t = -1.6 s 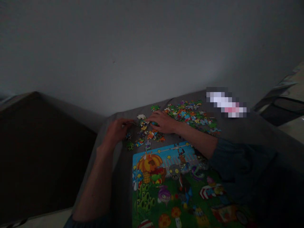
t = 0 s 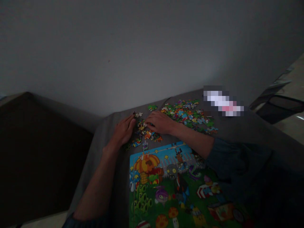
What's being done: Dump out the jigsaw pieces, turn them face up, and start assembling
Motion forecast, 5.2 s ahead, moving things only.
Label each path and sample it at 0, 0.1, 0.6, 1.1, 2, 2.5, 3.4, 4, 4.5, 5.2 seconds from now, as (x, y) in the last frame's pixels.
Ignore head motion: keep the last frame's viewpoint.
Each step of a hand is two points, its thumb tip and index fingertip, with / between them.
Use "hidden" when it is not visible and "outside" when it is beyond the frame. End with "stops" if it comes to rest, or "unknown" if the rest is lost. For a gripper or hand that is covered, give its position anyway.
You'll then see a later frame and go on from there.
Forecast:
loose colorful jigsaw pieces: (170, 120) (170, 120) (171, 121) (171, 119) (170, 122) (165, 123) (163, 120) (165, 121) (163, 120) (161, 123)
left hand: (134, 119)/(135, 116) (132, 118)/(134, 115) (137, 120)/(141, 118) (137, 120)/(139, 117) (127, 115)/(133, 114) (115, 120)/(119, 123) (113, 118)/(116, 118) (124, 109)/(127, 106) (151, 150)/(147, 136) (173, 172)/(174, 153)
right hand: (147, 125)/(146, 125) (146, 125)/(146, 125) (147, 123)/(145, 124) (150, 125)/(147, 127) (152, 114)/(151, 113) (159, 107)/(157, 97) (202, 120)/(197, 111) (194, 127)/(187, 118) (195, 130)/(186, 121) (174, 109)/(177, 101)

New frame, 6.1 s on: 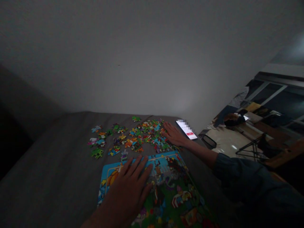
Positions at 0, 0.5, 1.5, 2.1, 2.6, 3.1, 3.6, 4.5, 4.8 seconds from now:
left hand: (153, 185)/(154, 167) (153, 185)/(153, 168) (152, 186)/(154, 168) (153, 186)/(154, 169) (153, 186)/(154, 169) (153, 186)/(154, 169) (155, 189)/(154, 169) (158, 192)/(154, 170) (157, 191)/(153, 170)
right hand: (161, 132)/(163, 123) (162, 128)/(160, 120) (167, 130)/(165, 121) (158, 140)/(156, 128) (153, 126)/(154, 117) (145, 134)/(145, 122) (141, 132)/(142, 121) (130, 137)/(131, 125) (127, 134)/(129, 123)

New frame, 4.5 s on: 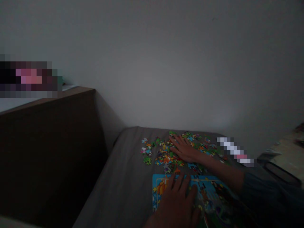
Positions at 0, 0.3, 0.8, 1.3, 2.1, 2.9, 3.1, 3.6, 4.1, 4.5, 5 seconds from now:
left hand: (208, 212)/(199, 188) (207, 211)/(198, 187) (207, 212)/(198, 188) (205, 211)/(198, 187) (199, 211)/(198, 189) (201, 208)/(197, 188) (202, 208)/(199, 188) (202, 210)/(199, 188) (203, 209)/(198, 188) (203, 211)/(199, 189) (203, 208)/(199, 188)
right hand: (170, 148)/(170, 138) (167, 146)/(167, 135) (163, 146)/(164, 134) (171, 148)/(173, 136) (171, 146)/(170, 135) (168, 159)/(164, 145) (168, 155)/(163, 142) (165, 149)/(166, 137) (157, 149)/(158, 136) (152, 141)/(156, 132) (153, 152)/(152, 137)

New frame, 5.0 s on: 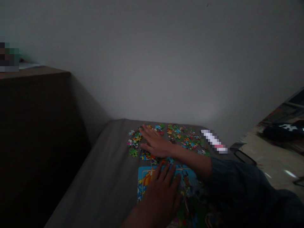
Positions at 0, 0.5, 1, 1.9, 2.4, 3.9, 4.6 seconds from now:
left hand: (184, 194)/(182, 176) (184, 195)/(181, 177) (184, 193)/(181, 176) (184, 195)/(181, 176) (182, 195)/(181, 177) (182, 201)/(182, 187) (184, 201)/(183, 181)
right hand: (139, 145)/(139, 130) (130, 146)/(130, 133) (141, 145)/(141, 132) (173, 138)/(174, 129) (165, 136)/(165, 128) (121, 163)/(126, 143) (173, 153)/(170, 141)

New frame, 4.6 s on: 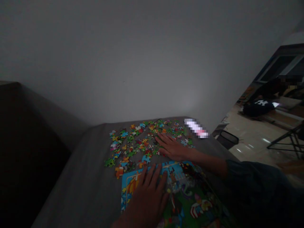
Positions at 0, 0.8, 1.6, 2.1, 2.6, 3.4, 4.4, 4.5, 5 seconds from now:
left hand: (169, 193)/(168, 174) (167, 198)/(166, 177) (167, 198)/(166, 177) (170, 198)/(167, 177) (170, 199)/(168, 178) (171, 199)/(169, 177) (172, 201)/(169, 178) stops
right hand: (158, 150)/(155, 138) (166, 142)/(163, 130) (172, 139)/(172, 130) (174, 137)/(171, 130) (148, 134)/(151, 125) (149, 136)/(152, 128) (130, 139)/(134, 128) (128, 141)/(133, 129) (133, 141)/(139, 128)

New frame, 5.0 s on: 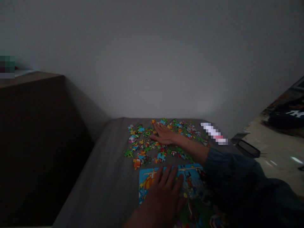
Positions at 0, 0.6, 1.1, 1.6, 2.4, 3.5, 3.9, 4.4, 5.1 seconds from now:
right hand: (149, 136)/(154, 125) (147, 128)/(152, 119) (155, 124)/(158, 116) (160, 135)/(163, 125) (157, 131)/(159, 124) (128, 146)/(131, 131) (115, 154)/(122, 134) (116, 150)/(120, 131) (150, 134)/(147, 122)

